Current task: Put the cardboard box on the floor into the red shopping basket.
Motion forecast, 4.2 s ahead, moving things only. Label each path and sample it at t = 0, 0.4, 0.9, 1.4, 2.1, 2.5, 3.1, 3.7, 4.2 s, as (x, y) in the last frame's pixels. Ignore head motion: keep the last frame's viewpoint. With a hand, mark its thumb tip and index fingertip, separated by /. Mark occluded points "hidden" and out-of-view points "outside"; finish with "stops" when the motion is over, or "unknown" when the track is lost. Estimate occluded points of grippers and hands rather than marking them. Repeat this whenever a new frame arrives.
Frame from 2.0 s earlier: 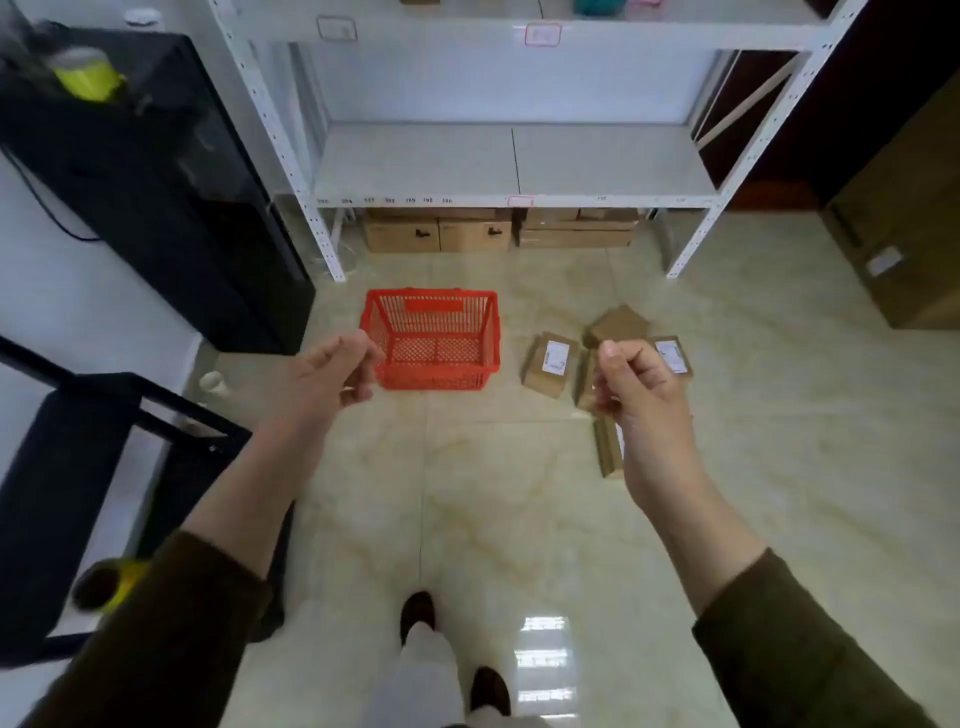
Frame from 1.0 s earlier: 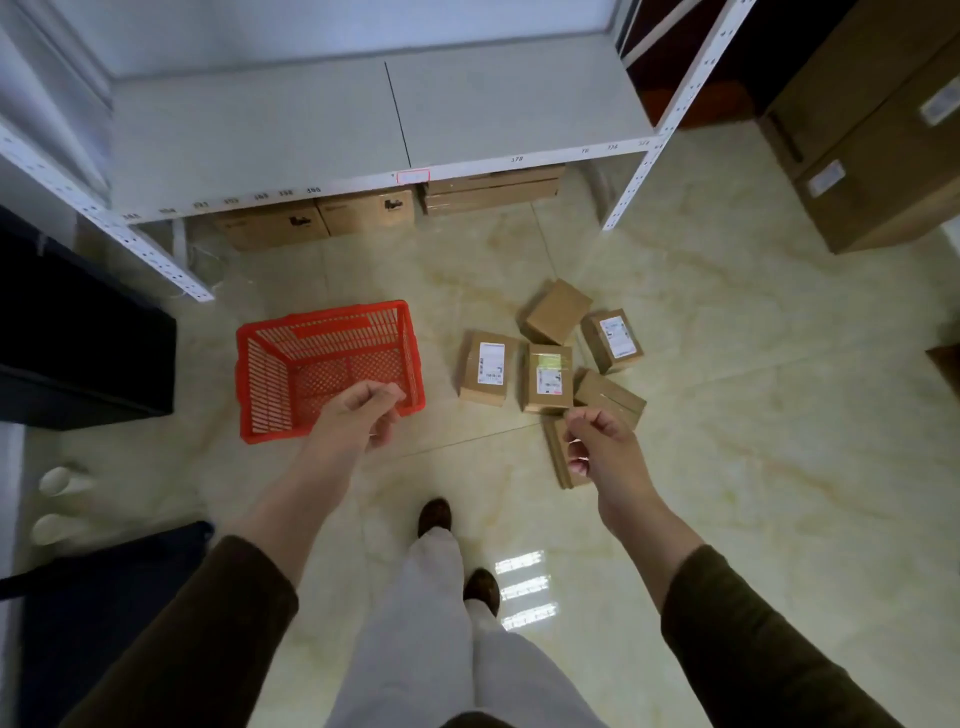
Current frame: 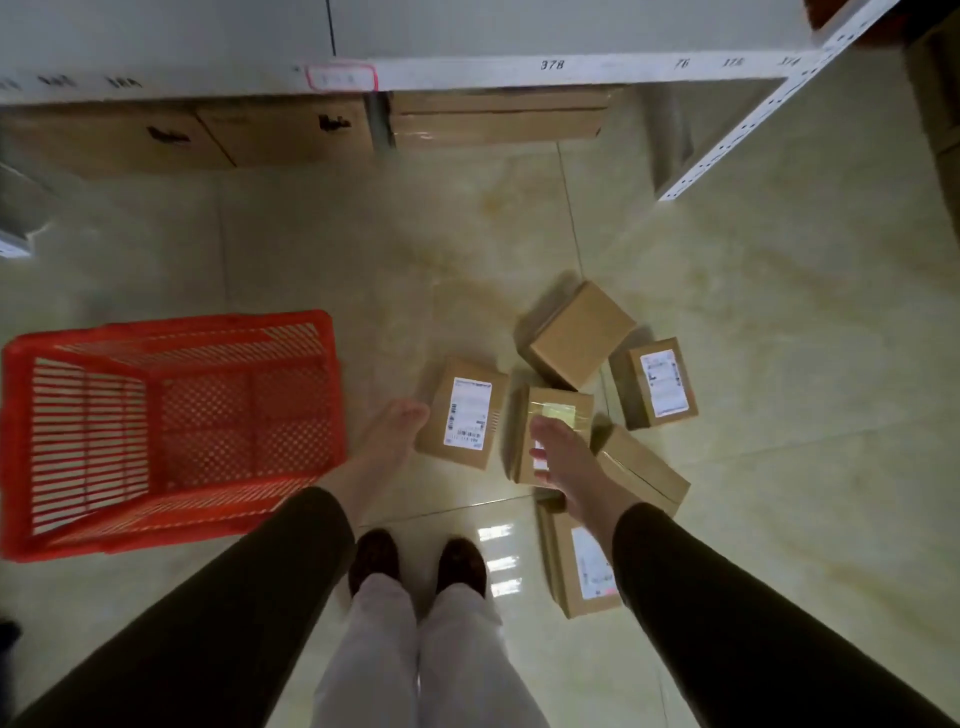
cardboard box with white label: (463, 413) (463, 413) (469, 404) (442, 358) (206, 405) (162, 422) (204, 427) (229, 417) (216, 421)
left hand: (420, 410)/(423, 410) (437, 397)/(427, 389) (441, 400)/(442, 402) (386, 394)/(383, 372) (77, 460)/(55, 445) (30, 474)/(15, 447) (91, 451)/(102, 417) (125, 417)/(114, 383) (130, 428)/(111, 377)
right hand: (531, 424)/(522, 429) (500, 411)/(504, 414) (481, 415)/(477, 419) (467, 392)/(477, 374) (200, 448)/(220, 425) (132, 460)/(151, 441) (158, 424)/(194, 395) (188, 464)/(254, 409) (191, 454)/(217, 447)

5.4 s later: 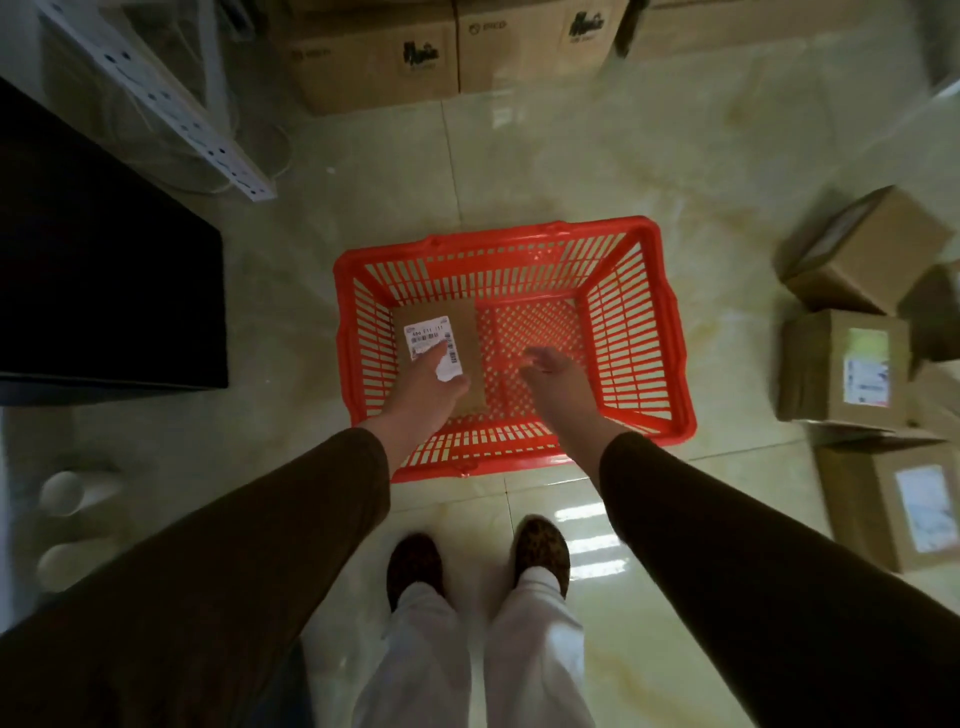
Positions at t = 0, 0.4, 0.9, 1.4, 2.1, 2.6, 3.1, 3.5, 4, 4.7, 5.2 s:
cardboard box with yellow-taped label: (849, 368) (849, 368) (849, 368) (849, 368) (851, 370) (823, 369) (862, 335) (778, 317) (596, 332) (551, 345) (556, 348)
left hand: (464, 371)/(444, 338) (599, 398)/(602, 395) (848, 441)/(851, 437) outside/(952, 430) (912, 379)/(865, 360) (876, 379)/(854, 367) (916, 361)/(909, 325) (824, 353)/(825, 308) (589, 374)/(565, 346) (500, 373)/(492, 323) (499, 334)/(499, 299)
right hand: (526, 367)/(523, 354) (680, 418)/(678, 409) outside/(938, 454) outside outside/(949, 383) (921, 388)/(896, 385) outside (922, 349)/(907, 315) (698, 359)/(686, 320) (586, 356)/(638, 296) (611, 354)/(625, 341)

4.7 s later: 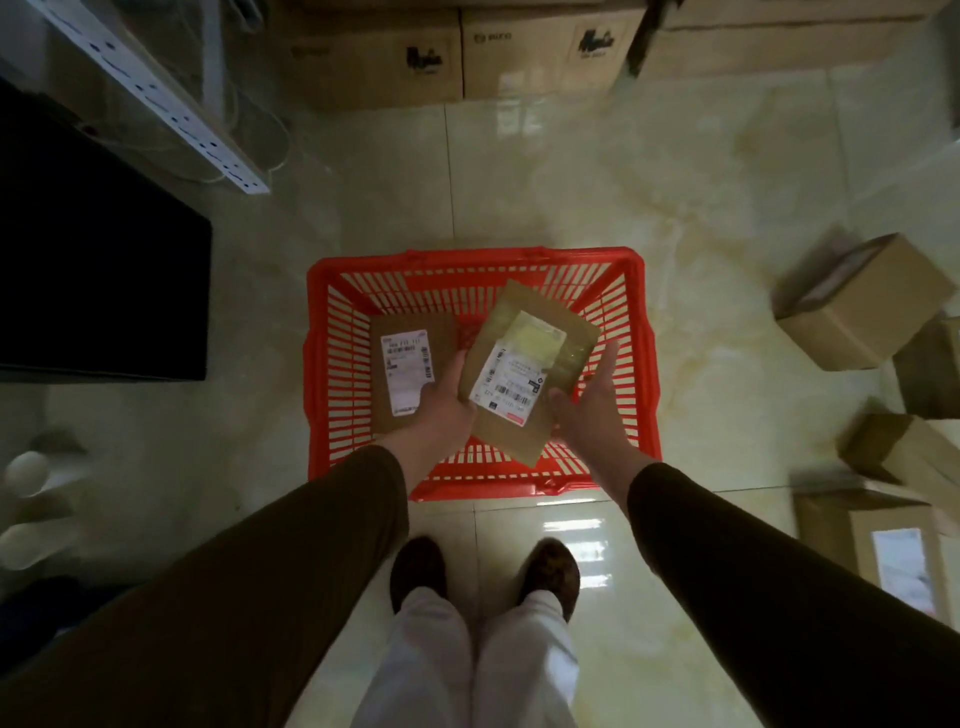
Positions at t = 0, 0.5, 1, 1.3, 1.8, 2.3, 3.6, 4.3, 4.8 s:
cardboard box with yellow-taped label: (525, 371) (532, 372) (532, 370) (540, 369) (503, 374) (492, 371) (481, 363) stops
left hand: (465, 398)/(464, 345) (469, 356)/(474, 320) (481, 347)/(478, 303) (485, 338)/(493, 308) (474, 346)/(470, 305) (458, 355)/(457, 304) (843, 482)/(810, 428) outside outside
right hand: (553, 390)/(612, 333) (583, 387)/(600, 374) (568, 404)/(589, 397) (570, 393)/(599, 391) (537, 411)/(542, 420) (525, 423)/(523, 430) outside/(946, 496) outside outside

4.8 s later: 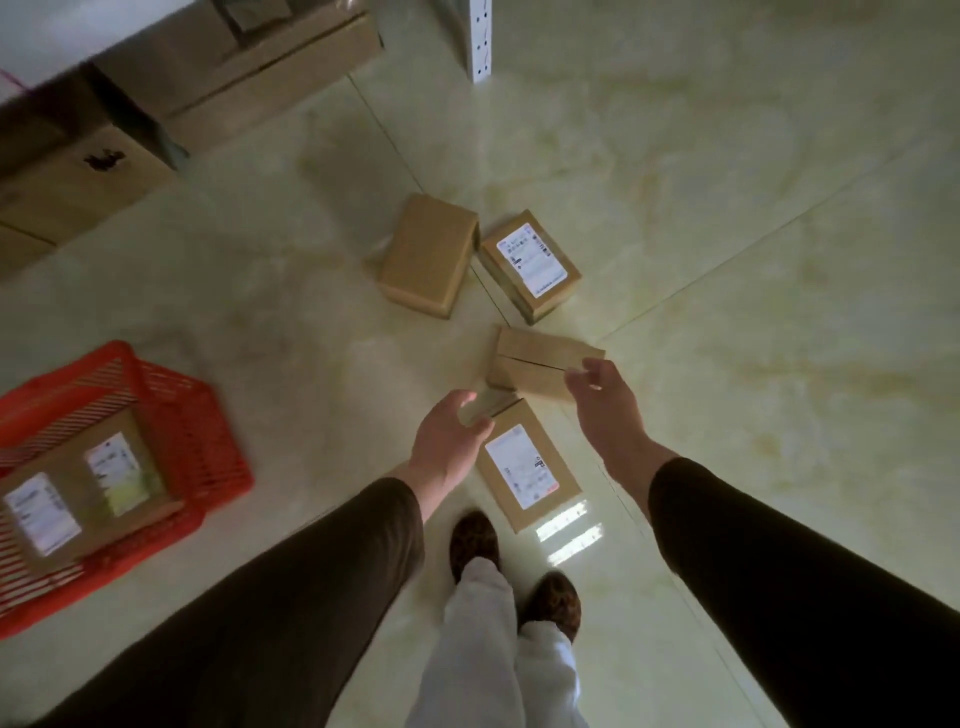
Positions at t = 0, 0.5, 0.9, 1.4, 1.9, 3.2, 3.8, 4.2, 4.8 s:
narrow cardboard box with taped seam: (543, 363) (546, 367) (541, 364) (453, 336) (293, 435) (110, 478) (139, 434) (159, 436) (172, 435)
left hand: (492, 415)/(474, 388) (508, 361)/(482, 345) (509, 365)/(484, 352) (388, 359)/(366, 348) (172, 492)/(136, 471) (28, 486)/outside (90, 464)/(94, 440) (137, 480)/(125, 448) (170, 492)/(150, 448)
right hand: (569, 371)/(578, 363) (583, 357)/(601, 350) (582, 364)/(588, 365) (512, 321)/(519, 315) (318, 414)/(342, 414) (57, 505)/(133, 490) (104, 488)/(157, 462) (174, 465)/(183, 453) (190, 462)/(206, 453)

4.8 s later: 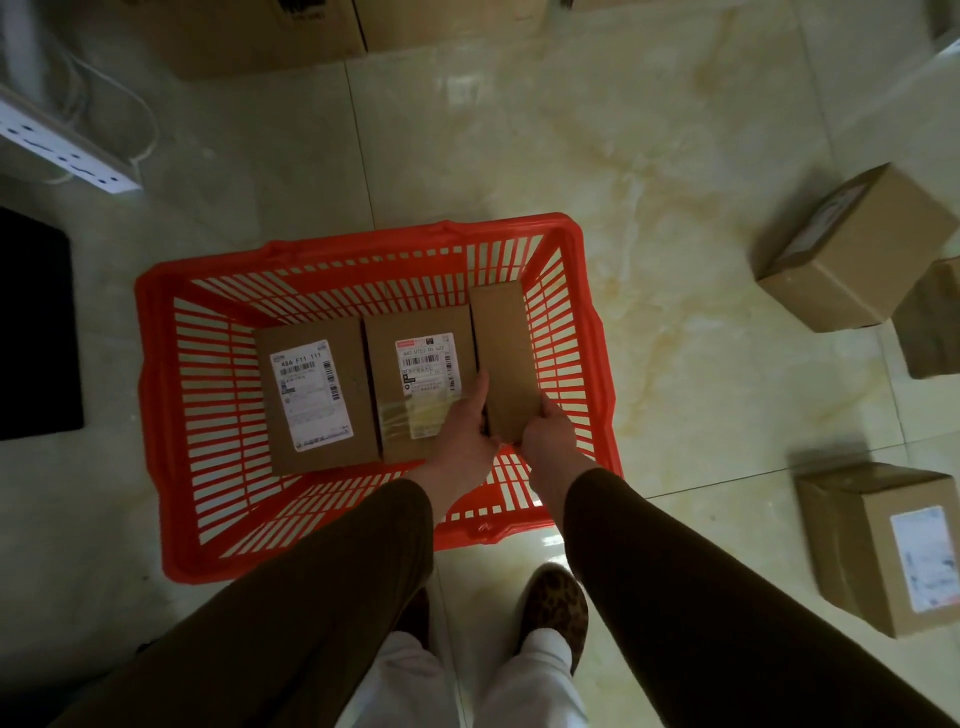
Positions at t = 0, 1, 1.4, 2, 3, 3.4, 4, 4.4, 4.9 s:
plain brown cardboard box: (859, 248) (859, 248) (859, 248) (859, 248) (867, 246) (931, 210) (795, 221) (621, 307) (417, 393)
left hand: (503, 438)/(483, 368) (774, 465)/(730, 415) outside outside (862, 244)/(820, 226) (914, 229)/(896, 217) (788, 273)/(737, 227) (580, 390)/(549, 335) (335, 486)/(321, 430)
right hand: (530, 406)/(529, 397) (936, 501)/(897, 485) outside outside (918, 270)/(892, 279) outside (949, 299)/(932, 247) (758, 383)/(738, 320) (493, 463)/(498, 402)

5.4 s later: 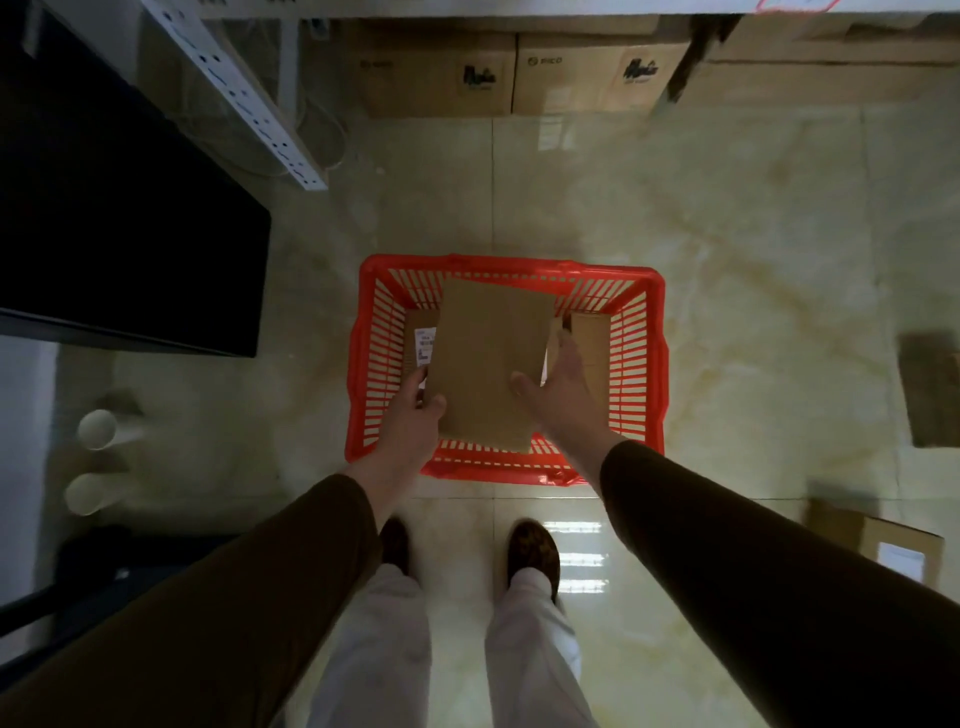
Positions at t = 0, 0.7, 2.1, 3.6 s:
plain brown cardboard box: (489, 362) (444, 373) (423, 355) (525, 445)
left hand: (440, 394)/(433, 359) (421, 346)/(396, 317) (402, 395)/(377, 334) (721, 556)/(702, 482)
right hand: (514, 369)/(556, 323) (509, 396)/(535, 402) (456, 417)/(468, 399) (841, 607)/(842, 587)

